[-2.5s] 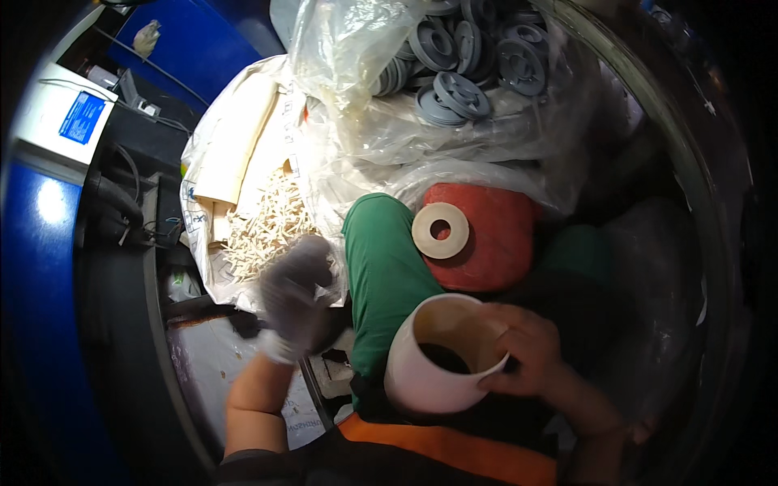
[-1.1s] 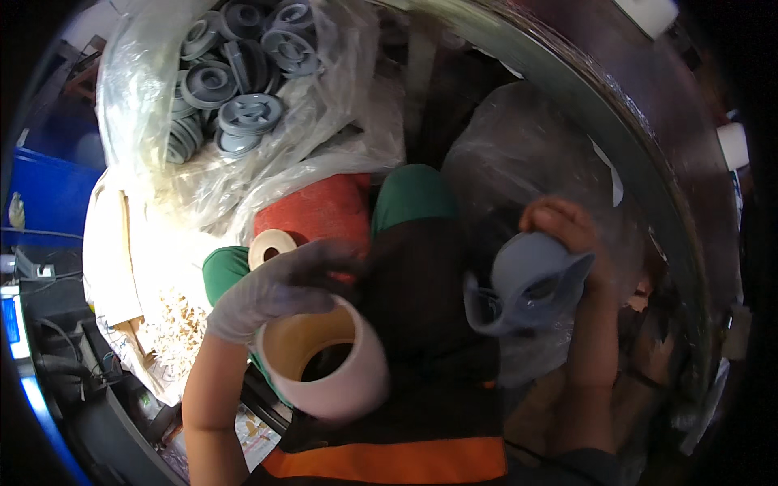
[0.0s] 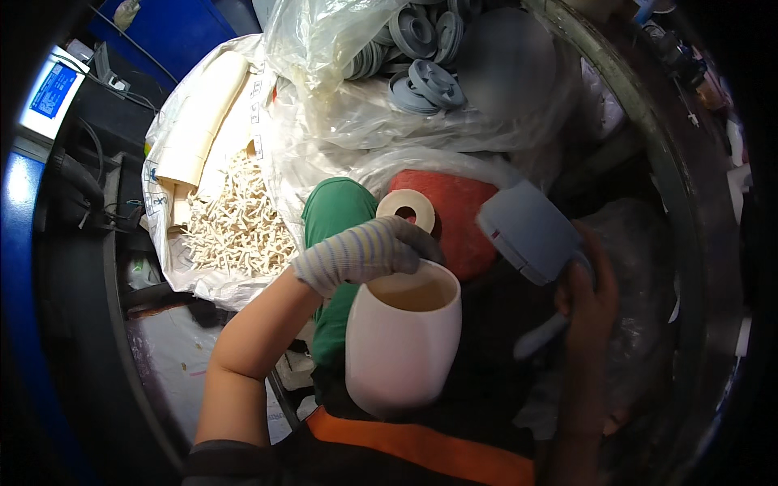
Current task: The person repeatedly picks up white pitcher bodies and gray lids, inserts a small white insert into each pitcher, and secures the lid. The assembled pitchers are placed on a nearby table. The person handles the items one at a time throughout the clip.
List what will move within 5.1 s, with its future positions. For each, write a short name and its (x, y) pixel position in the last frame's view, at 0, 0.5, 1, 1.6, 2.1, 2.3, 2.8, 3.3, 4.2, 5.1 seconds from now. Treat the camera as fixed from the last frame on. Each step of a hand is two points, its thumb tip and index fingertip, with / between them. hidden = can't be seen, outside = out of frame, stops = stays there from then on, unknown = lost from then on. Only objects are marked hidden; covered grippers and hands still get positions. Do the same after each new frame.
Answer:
white pitcher body: (402, 338) (421, 341) (425, 340) (428, 347) (429, 355) (432, 350) (434, 358) (511, 257) (437, 229) (475, 242)
gray pitcher top with handle: (529, 231) (458, 250) (460, 250) (454, 268) (449, 276) (450, 273) (454, 285) (587, 207) (451, 192) (472, 162)
beige ring disc: (406, 214) (406, 214) (406, 214) (406, 214) (406, 214) (406, 214) (406, 214) (414, 216) (540, 54) (414, 227)
left hand: (413, 272)/(433, 262) (421, 226)/(446, 233) (413, 212)/(453, 236) (433, 258)/(461, 254) (435, 283)/(451, 262) (439, 283)/(453, 262) (447, 307)/(459, 273) (427, 227)/(416, 176) (547, 143)/(553, 23) (415, 156)/(410, 132)
right hand: (571, 260)/(572, 231) (516, 251)/(504, 243) (513, 250)/(505, 243) (503, 270)/(498, 253) (496, 280)/(493, 259) (496, 277)/(492, 257) (496, 287)/(492, 300) (624, 251)/(610, 270) (496, 250)/(513, 230) (536, 217)/(533, 220)

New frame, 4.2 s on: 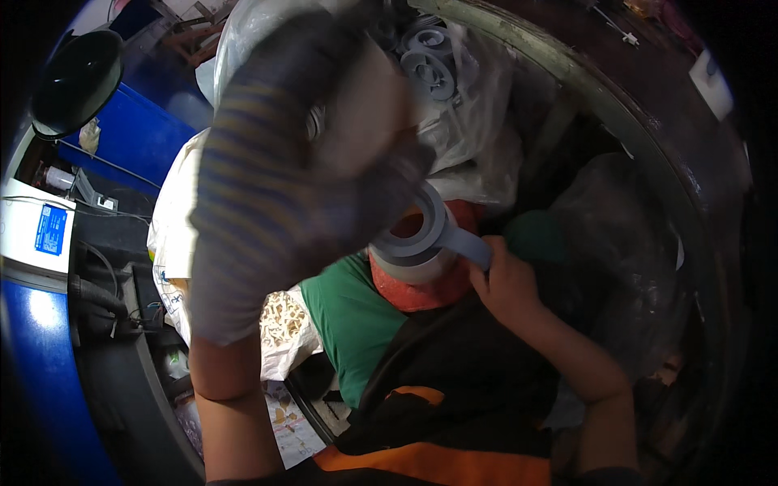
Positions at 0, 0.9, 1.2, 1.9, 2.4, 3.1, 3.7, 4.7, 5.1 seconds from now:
white pitcher body: (411, 265) (445, 268) (425, 245) (320, 242) (333, 263) (378, 294) hidden hidden hidden
gray pitcher top with handle: (413, 227) (421, 194) (348, 229) (252, 273) (274, 284) (273, 275) hidden hidden hidden
beige ring disc: (362, 112) (396, 272) stops
gray round base cap: (377, 121) (377, 121) (377, 121) (382, 142) (397, 236) hidden hidden hidden hidden
left hand: (420, 183)/(382, 56) (368, 207)/(360, 184) (342, 235)/(348, 223) (240, 266)/(262, 256) (262, 266)/(283, 259) (269, 285)/(287, 266) (361, 256)/(367, 237) (359, 267)/(367, 254) (336, 286)/(341, 280)
right hand: (472, 266)/(484, 242) (496, 224)/(497, 226) (431, 176)/(428, 173) (391, 148)/(385, 126) (412, 274)/(401, 201) (456, 238)/(442, 224) unknown

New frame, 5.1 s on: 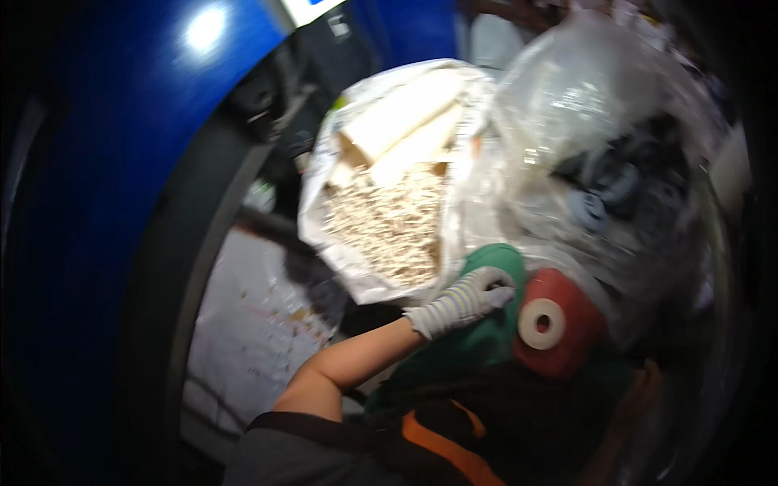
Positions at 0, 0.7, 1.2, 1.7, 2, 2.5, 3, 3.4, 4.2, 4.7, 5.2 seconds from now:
white pitcher body: hidden hidden (236, 261) (299, 274) (271, 283) (518, 342) (493, 424) (509, 403) (521, 404) (514, 409) (512, 414)
gray pitcher top with handle: hidden hidden hidden hidden hidden hidden hidden hidden hidden (596, 462) (590, 366)
small white plastic sprue: hidden hidden hidden hidden (260, 259) (548, 339) (539, 366) hidden hidden hidden hidden
left hand: (509, 295)/(507, 292) (427, 286)/(427, 279) (263, 286)/(240, 277) (275, 283)/(279, 291) (247, 278)/(258, 273) (449, 310)/(459, 296) (520, 411)/(526, 389) (438, 237)/(450, 207) (550, 362)/(555, 361) (548, 358)/(557, 363) (566, 350)/(567, 363)
right hand: (643, 377)/(648, 366) (617, 348)/(621, 336) (613, 348)/(614, 339) (610, 346)/(612, 338) (604, 348)/(603, 340) (511, 394)/(584, 328) (509, 420)/(537, 397) (511, 418)/(542, 388) (553, 456)/(556, 458) outside (617, 394)/(612, 376)

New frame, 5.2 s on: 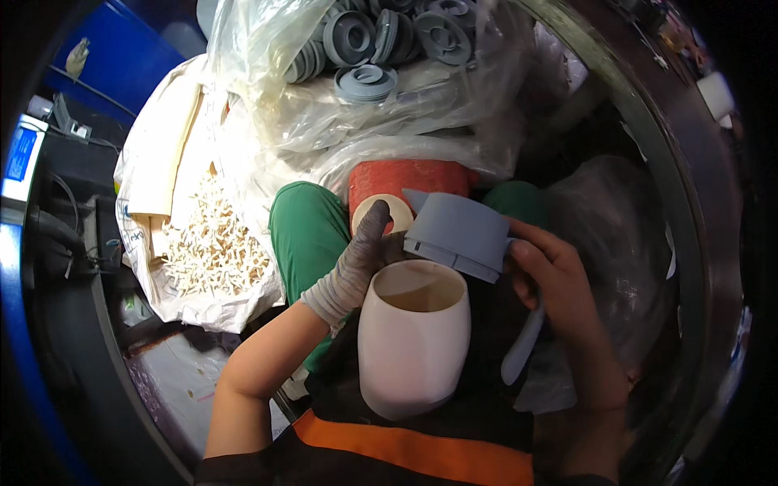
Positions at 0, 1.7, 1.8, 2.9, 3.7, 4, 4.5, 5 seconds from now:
beige ring disc: (382, 219) (382, 219) (382, 219) (401, 84) (465, 131) (470, 92) (490, 149) (486, 156)
white pitcher body: (413, 339) (415, 356) (415, 357) (423, 215) (426, 227) (424, 223) (428, 234) (430, 231)
gray pitcher top with handle: (457, 233) (444, 272) (445, 271) (439, 159) (474, 197) (437, 184) (486, 212) (485, 215)
left hand: (416, 235)/(436, 244) (404, 237)/(429, 235) (399, 225)/(424, 226) (414, 136)/(382, 41) (484, 169)/(476, 77) (492, 146)/(471, 46) (477, 163)/(481, 68) (479, 167)/(476, 78)
right hand: (520, 242)/(501, 222) (479, 320)/(468, 245) (481, 320)/(470, 244) (467, 213)/(476, 139) (496, 229)/(517, 185) (488, 231)/(499, 210) (484, 232)/(495, 209) (478, 233)/(486, 219)

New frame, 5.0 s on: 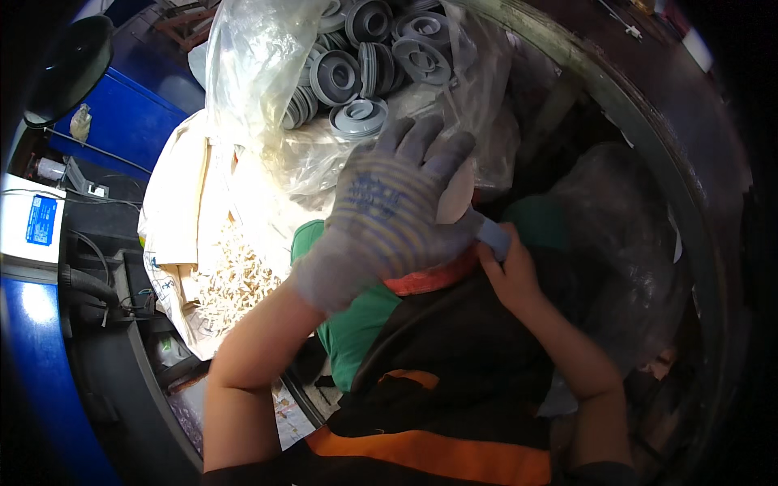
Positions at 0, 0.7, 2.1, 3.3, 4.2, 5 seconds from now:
beige ring disc: (451, 190) (380, 233) stops
white pitcher body: (431, 255) (432, 252) (320, 235) (360, 266) (741, 196) hidden
gray pitcher top with handle: (484, 231) (417, 167) (254, 265) (282, 273) hidden hidden
gray round base cap: (422, 61) (422, 61) (452, 218) (443, 252) hidden hidden
left hand: (456, 196)/(438, 112) (352, 193)/(340, 170) (271, 266)/(264, 257) (274, 269)/(284, 256) (338, 238)/(351, 223) (363, 254)/(373, 244)
right hand: (479, 249)/(486, 234) (483, 222)/(487, 223) (448, 217)/(446, 177) (428, 271)/(435, 221) unknown

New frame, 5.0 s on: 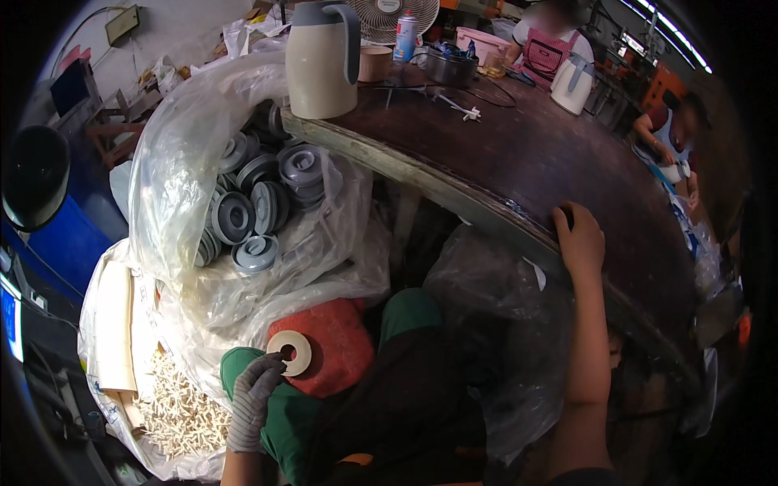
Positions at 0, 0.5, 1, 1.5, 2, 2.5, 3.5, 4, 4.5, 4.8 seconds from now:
white pitcher body: hidden hidden hidden outside outside (249, 385) (308, 461) (319, 445) (347, 442) (347, 442)
gray pitcher top with handle: hidden hidden hidden hidden hidden hidden hidden hidden (470, 356) (410, 379)
small white plastic sprue: hidden hidden hidden outside outside (275, 353) hidden hidden hidden hidden
left hand: (275, 369)/(281, 361) (237, 410)/(233, 395) (203, 454)/(199, 448) outside outside (194, 422)/(199, 411) (275, 423)/(276, 398) (317, 386)/(321, 383) (364, 373)/(378, 348) (350, 374)/(362, 349)
right hand: (559, 210)/(568, 205) (430, 262)/(428, 243) (361, 324)/(357, 315) (364, 324)/(363, 316) (357, 329)/(357, 322) (279, 450)/(260, 395) (331, 438)/(315, 404) (444, 361)/(446, 367) (478, 321)/(475, 335) (397, 340)/(405, 345)

